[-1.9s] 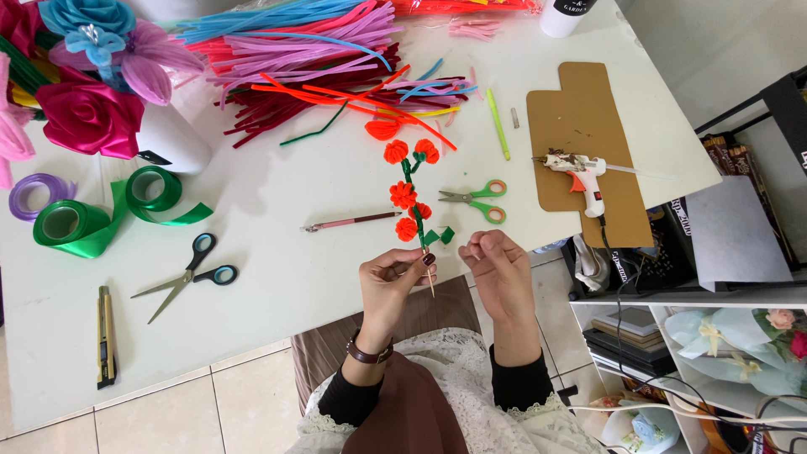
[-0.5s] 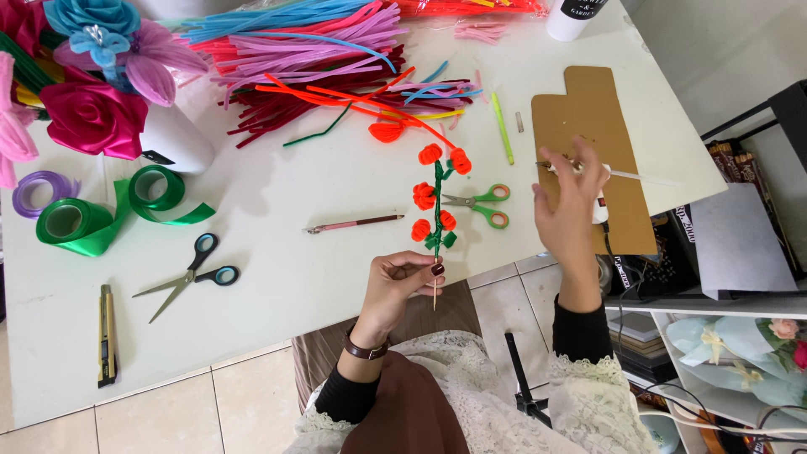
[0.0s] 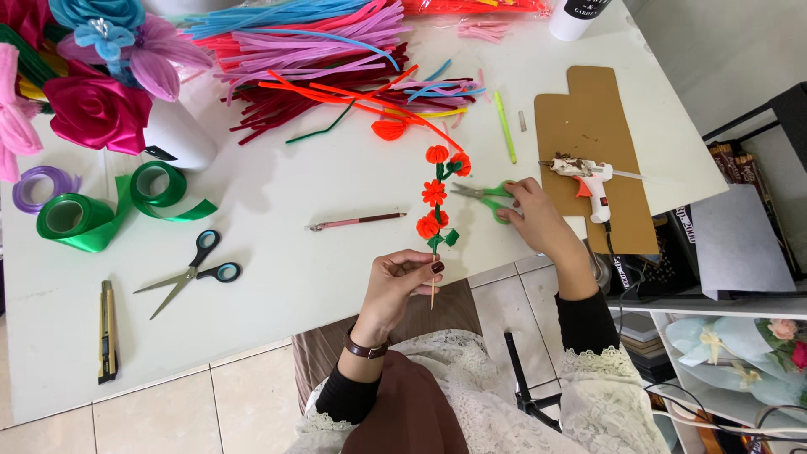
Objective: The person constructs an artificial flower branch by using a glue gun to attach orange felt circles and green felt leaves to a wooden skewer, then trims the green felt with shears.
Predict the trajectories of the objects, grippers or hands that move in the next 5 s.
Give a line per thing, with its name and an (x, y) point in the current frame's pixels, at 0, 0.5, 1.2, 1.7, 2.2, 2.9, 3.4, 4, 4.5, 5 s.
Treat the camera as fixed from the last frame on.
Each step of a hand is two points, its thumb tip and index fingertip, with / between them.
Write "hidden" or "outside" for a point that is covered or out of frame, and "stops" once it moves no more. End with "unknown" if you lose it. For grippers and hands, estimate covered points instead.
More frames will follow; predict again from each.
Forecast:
orange flower branch on a wooden skewer: (438, 204) (435, 201) (443, 203) (456, 209) (461, 213) (431, 202) (430, 198) (431, 200) (423, 199) (410, 202)
green-handled scissors: (487, 197) (510, 197) (485, 244) (483, 246) (483, 248) (516, 203) (486, 217) stops
left hand: (438, 266)/(436, 259) (430, 258)/(432, 250) (438, 260)/(440, 252) (443, 274)/(444, 265) (447, 277)/(448, 268) (430, 262)/(431, 253) (438, 258)/(433, 250) (437, 257)/(432, 250) (432, 254)/(430, 248) (424, 252)/(422, 245)
right hand: (502, 209)/(504, 189) (525, 222)/(534, 199) (504, 263)/(512, 226) (507, 262)/(509, 231) (504, 263)/(506, 236) (522, 231)/(546, 203) (462, 229)/(461, 219) (439, 229)/(436, 228) (463, 234)/(477, 198) (421, 276)/(419, 272)

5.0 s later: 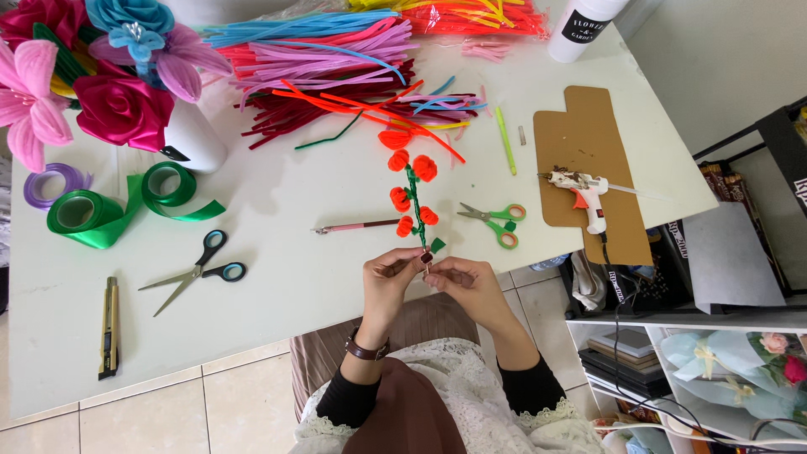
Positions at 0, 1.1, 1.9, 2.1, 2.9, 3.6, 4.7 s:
orange flower branch on a wooden skewer: (416, 208) (455, 162) (416, 184) (414, 185) (423, 204) (415, 196) (419, 209)
left hand: (429, 256)/(426, 249) (410, 241)/(401, 204) (433, 227)/(428, 222) (432, 228)/(425, 223) (429, 251)/(429, 240) (427, 238)/(423, 232) (429, 264)/(427, 247)
right hand: (426, 279)/(423, 276) (461, 240)/(453, 241) (436, 257)/(431, 253) (438, 254)/(432, 250) (430, 265)/(422, 267) (432, 249)/(424, 240) (423, 266)/(421, 271)

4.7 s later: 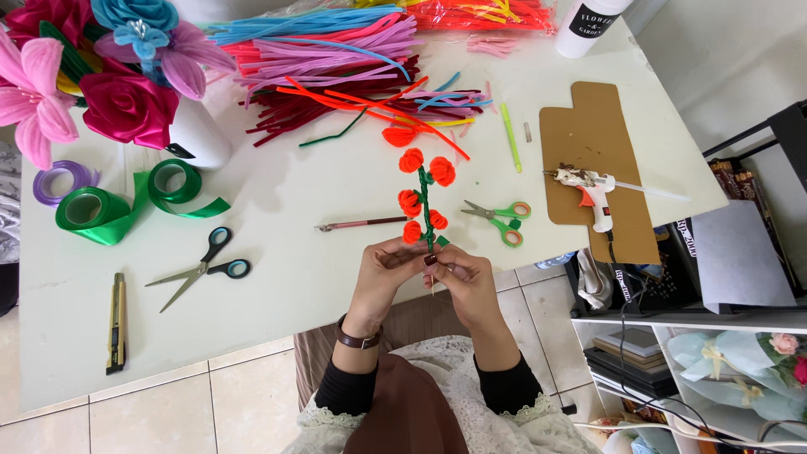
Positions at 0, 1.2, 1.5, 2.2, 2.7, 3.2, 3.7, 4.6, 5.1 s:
orange flower branch on a wooden skewer: (424, 206) (427, 201) (424, 202) (412, 206) (406, 210) (410, 224) stops
left hand: (433, 261)/(432, 243) (437, 256)/(435, 245) (426, 252)/(429, 248) (417, 246)/(414, 237) (410, 245)/(412, 238) (395, 239)/(400, 219) (406, 240)/(408, 236) (409, 229)/(409, 213) (386, 215)/(398, 201)
right hand: (428, 262)/(426, 267) (424, 260)/(424, 260) (424, 262)/(424, 260) (422, 261)/(420, 254) (412, 267)/(412, 260) (419, 272)/(417, 272) (417, 275)/(421, 275) (422, 259)/(422, 255) (426, 263)/(426, 258)

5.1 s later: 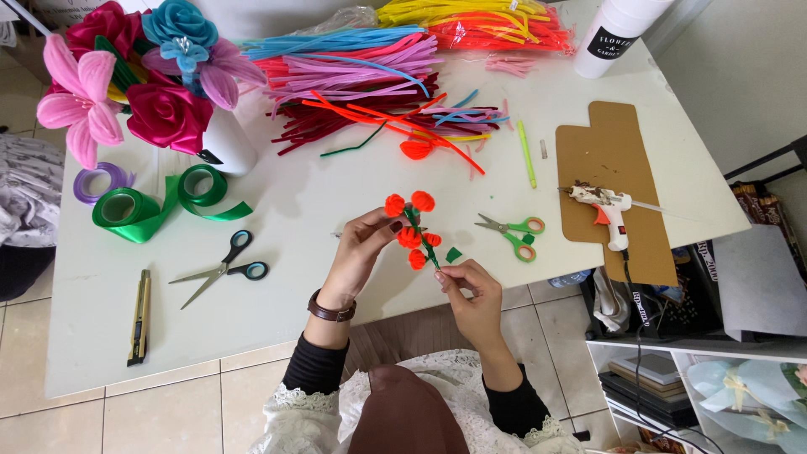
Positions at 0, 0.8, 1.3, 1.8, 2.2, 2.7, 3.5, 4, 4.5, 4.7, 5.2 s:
orange flower branch on a wooden skewer: (419, 235) (418, 239) (415, 243) (419, 261) (423, 267) (421, 262) (440, 260) stops
left hand: (400, 227)/(412, 214) (413, 225)/(414, 217) (407, 227)/(406, 219) (414, 241)/(421, 236) (422, 247)/(432, 235) (420, 247)/(426, 235) (438, 284)/(451, 252) (446, 275)/(439, 270) (438, 283)/(432, 284) stops
right hand: (437, 275)/(438, 270) (445, 275)/(442, 270) (438, 280)/(439, 275) (461, 251)/(450, 252) (423, 265)/(419, 252) (427, 255)/(428, 253) (448, 258)/(449, 264) (442, 263)/(448, 263) (465, 249)/(464, 242) stops

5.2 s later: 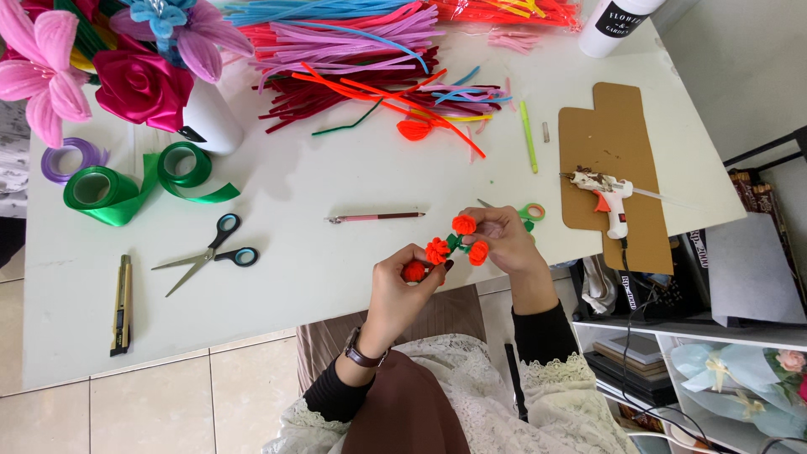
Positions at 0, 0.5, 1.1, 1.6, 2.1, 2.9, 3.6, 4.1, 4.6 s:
orange flower branch on a wooden skewer: (444, 251) (429, 247) (469, 257) (470, 259) (480, 272) (486, 276) (490, 280) (494, 281) (444, 222)
white hot glue gun: (609, 193) (609, 193) (615, 192) (694, 205) (632, 251) (569, 266) (569, 268) (574, 275) (698, 209)
left hand: (442, 270)/(437, 272) (425, 259)/(433, 240) (467, 274)/(479, 264) (465, 274)/(477, 263) (476, 286)/(485, 276) (485, 286)/(486, 276) (488, 289)/(488, 281) (488, 289)/(487, 280) (439, 231)/(442, 218)
right hand: (461, 239)/(468, 233) (483, 229)/(478, 227) (611, 213)/(611, 205) (689, 251)/(672, 206) (617, 281)/(632, 248) (565, 281)/(581, 258) (568, 282)/(583, 262) (567, 284)/(583, 262) (689, 230)/(685, 210)

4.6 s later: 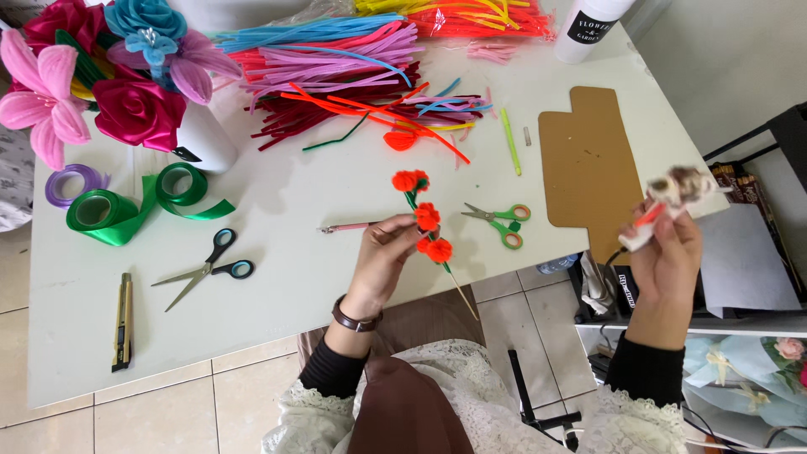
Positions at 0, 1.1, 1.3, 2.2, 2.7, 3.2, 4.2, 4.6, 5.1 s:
orange flower branch on a wooden skewer: (426, 223) (430, 236) (424, 231) (408, 245) (406, 243) (406, 244) (413, 241) (412, 244) (410, 251)
white hot glue gun: (668, 199) (582, 172) stops
left hand: (421, 232)/(424, 219) (428, 241)/(437, 230) (404, 238)/(407, 208) (394, 219)/(396, 213) (391, 215)/(395, 213) (392, 222)/(389, 214) (401, 224)/(396, 217) (402, 228)/(397, 220) (401, 235)/(394, 229)
right hand: (660, 219)/(656, 201) (451, 304)/(445, 308) (452, 291)/(445, 301) (442, 299)/(441, 318) (437, 301)/(433, 315) (441, 305)/(438, 317) (439, 289)/(434, 296) (438, 291)/(433, 298) (438, 298)/(435, 304)

